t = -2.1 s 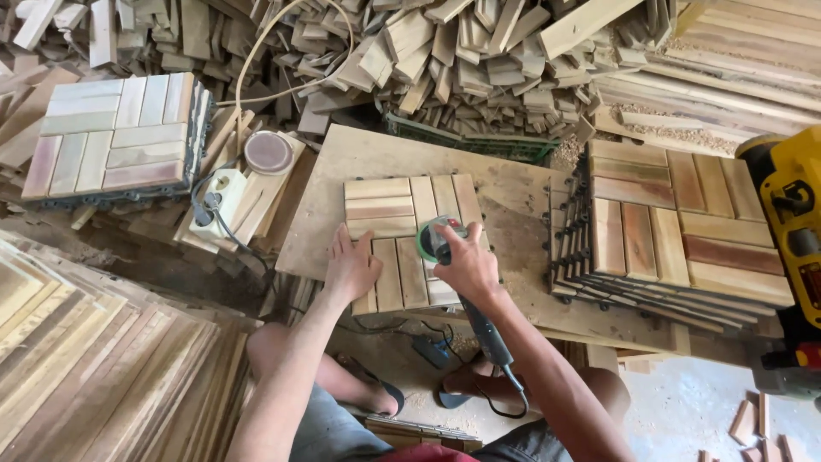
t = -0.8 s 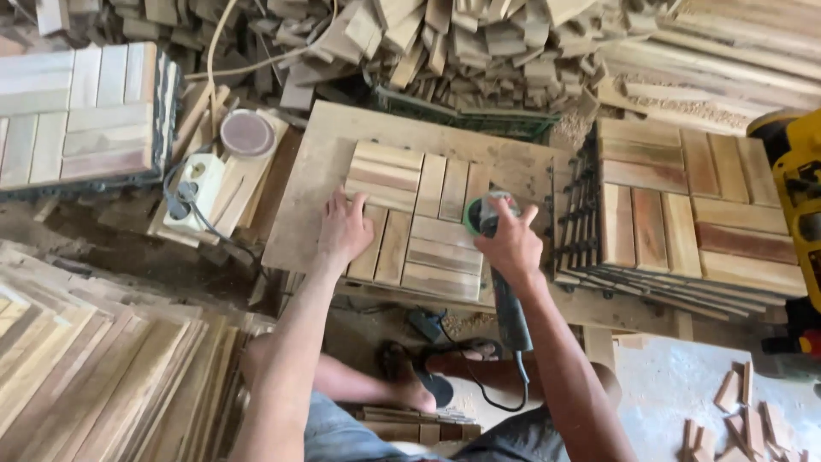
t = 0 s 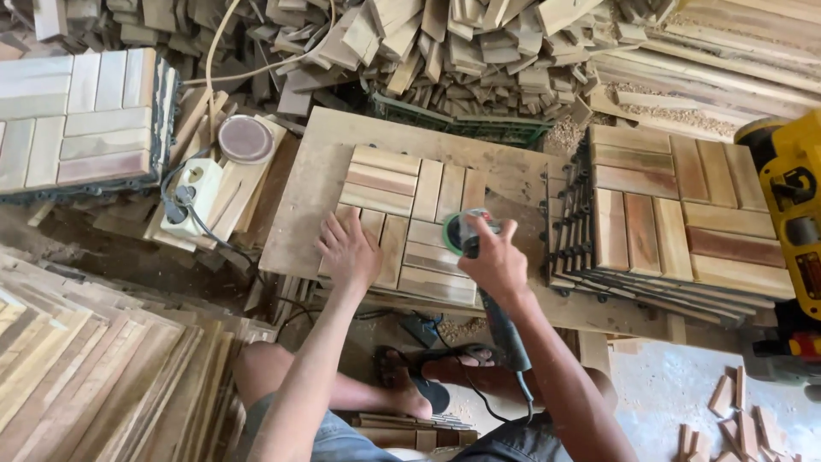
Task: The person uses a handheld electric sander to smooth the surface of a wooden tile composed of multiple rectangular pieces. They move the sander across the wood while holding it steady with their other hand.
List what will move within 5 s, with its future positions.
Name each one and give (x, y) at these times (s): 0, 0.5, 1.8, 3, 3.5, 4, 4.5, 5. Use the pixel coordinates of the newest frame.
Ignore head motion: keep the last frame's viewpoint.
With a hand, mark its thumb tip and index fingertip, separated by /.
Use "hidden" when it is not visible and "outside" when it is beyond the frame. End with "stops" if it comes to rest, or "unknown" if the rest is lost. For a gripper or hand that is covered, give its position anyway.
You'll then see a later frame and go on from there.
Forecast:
handheld electric sander with green disc: (491, 305) (492, 301) (520, 298) (486, 307) (506, 302) (468, 315) (510, 301) (468, 308)
square slatted wooden tile: (409, 221) (408, 212) (404, 200) (407, 193) (409, 194) (410, 195) (409, 193) (407, 184)
left hand: (363, 232)/(352, 212) (366, 217)/(358, 190) (402, 169)/(380, 140) (391, 226)/(368, 199) (393, 244)/(372, 218) (393, 242)/(374, 222) (377, 209)/(339, 187) (378, 206)/(337, 182)
right hand: (468, 264)/(470, 224) (466, 266)/(470, 223) (495, 261)/(499, 220) (459, 270)/(467, 226) (482, 264)/(493, 223) (438, 275)/(443, 230) (489, 263)/(499, 223) (443, 266)/(443, 226)

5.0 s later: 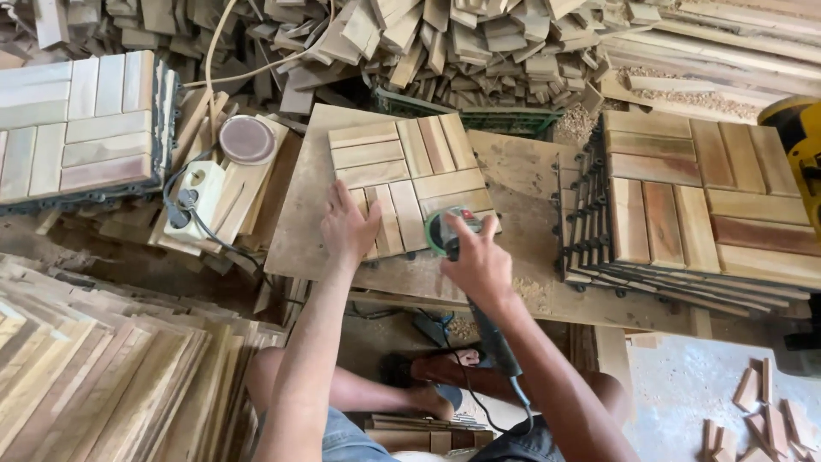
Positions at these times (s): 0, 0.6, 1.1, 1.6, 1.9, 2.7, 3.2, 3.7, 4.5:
handheld electric sander with green disc: (478, 308) (496, 293) (491, 293) (522, 277) (493, 282) (517, 282) (486, 285) (482, 279) (477, 263)
right hand: (451, 265)/(450, 223) (472, 253)/(478, 211) (466, 254)/(466, 212) (501, 238)/(507, 196) (469, 244)/(473, 201) (491, 242)/(498, 198) (461, 243)/(464, 201) (455, 238)/(455, 196) (453, 222)/(455, 180)

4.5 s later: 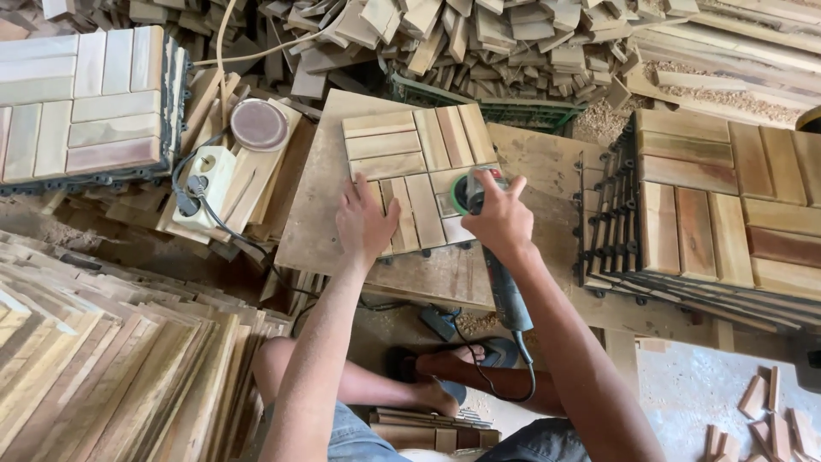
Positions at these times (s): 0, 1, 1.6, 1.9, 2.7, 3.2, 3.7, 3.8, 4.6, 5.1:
handheld electric sander with green disc: (495, 264) (520, 257) (485, 262) (497, 263) (526, 259) (533, 254) (520, 254) (515, 255) (506, 268) (529, 256)
right hand: (472, 221)/(476, 177) (500, 213)/(508, 173) (460, 223)/(462, 177) (473, 222)/(475, 178) (505, 217)/(512, 175) (515, 214)/(526, 173) (501, 213)/(509, 171) (494, 215)/(502, 172) (483, 226)/(486, 183) (508, 215)/(517, 175)

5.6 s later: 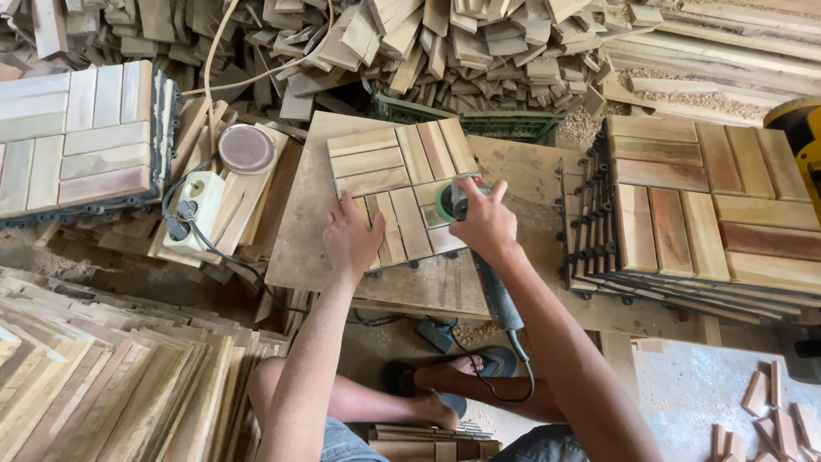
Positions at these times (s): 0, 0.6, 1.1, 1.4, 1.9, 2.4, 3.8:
handheld electric sander with green disc: (485, 267) (472, 270) (477, 268) (482, 267) (499, 266) (513, 264) (519, 258)
right hand: (459, 229)/(461, 186) (445, 230)/(443, 186) (450, 228)/(449, 185) (457, 228)/(456, 185) (475, 228)/(476, 185) (487, 224)/(493, 183) (499, 217)/(503, 177)

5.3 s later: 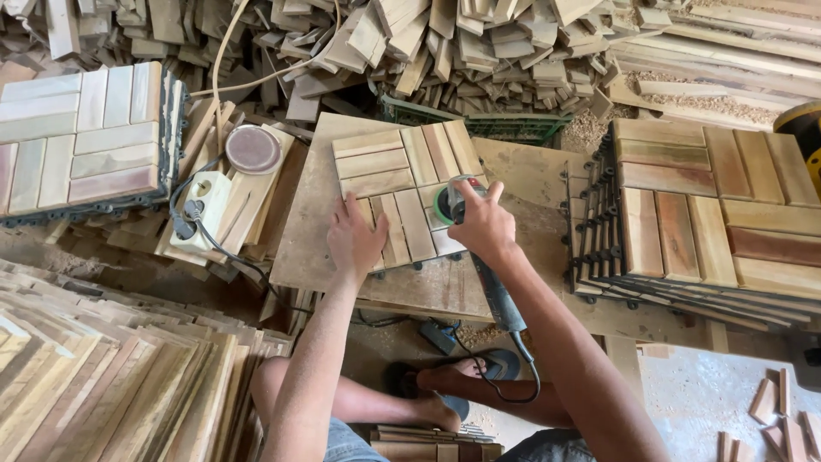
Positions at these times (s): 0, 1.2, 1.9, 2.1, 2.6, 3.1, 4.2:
handheld electric sander with green disc: (485, 268) (530, 268) (469, 281) (477, 279) (516, 264) (520, 259) (479, 270)
right hand: (458, 232)/(457, 187) (503, 230)/(514, 189) (438, 241)/(434, 198) (452, 240)/(449, 196) (494, 228)/(498, 187) (499, 222)/(507, 182) (453, 231)/(450, 188)

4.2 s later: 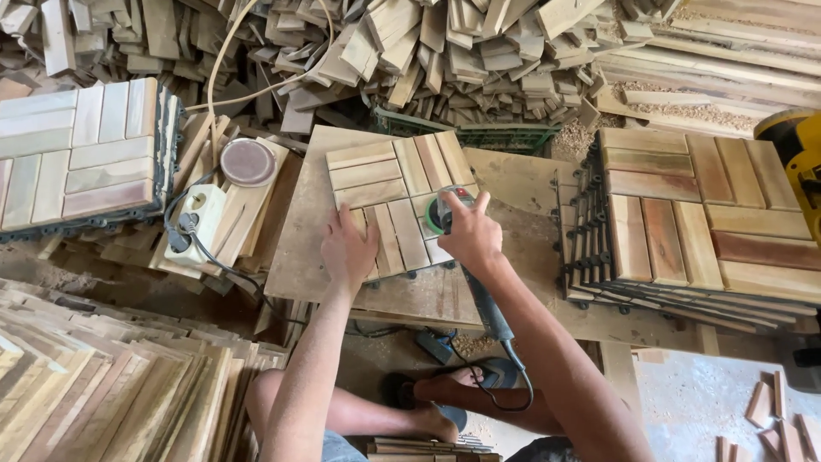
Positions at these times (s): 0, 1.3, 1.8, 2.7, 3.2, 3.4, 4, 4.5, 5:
handheld electric sander with green disc: (473, 278) (472, 278) (484, 274) (500, 271) (498, 275) (498, 277) (502, 279) (501, 276) (496, 273)
right hand: (448, 240)/(444, 198) (445, 239)/(443, 196) (460, 235)/(457, 194) (477, 234)/(477, 194) stops

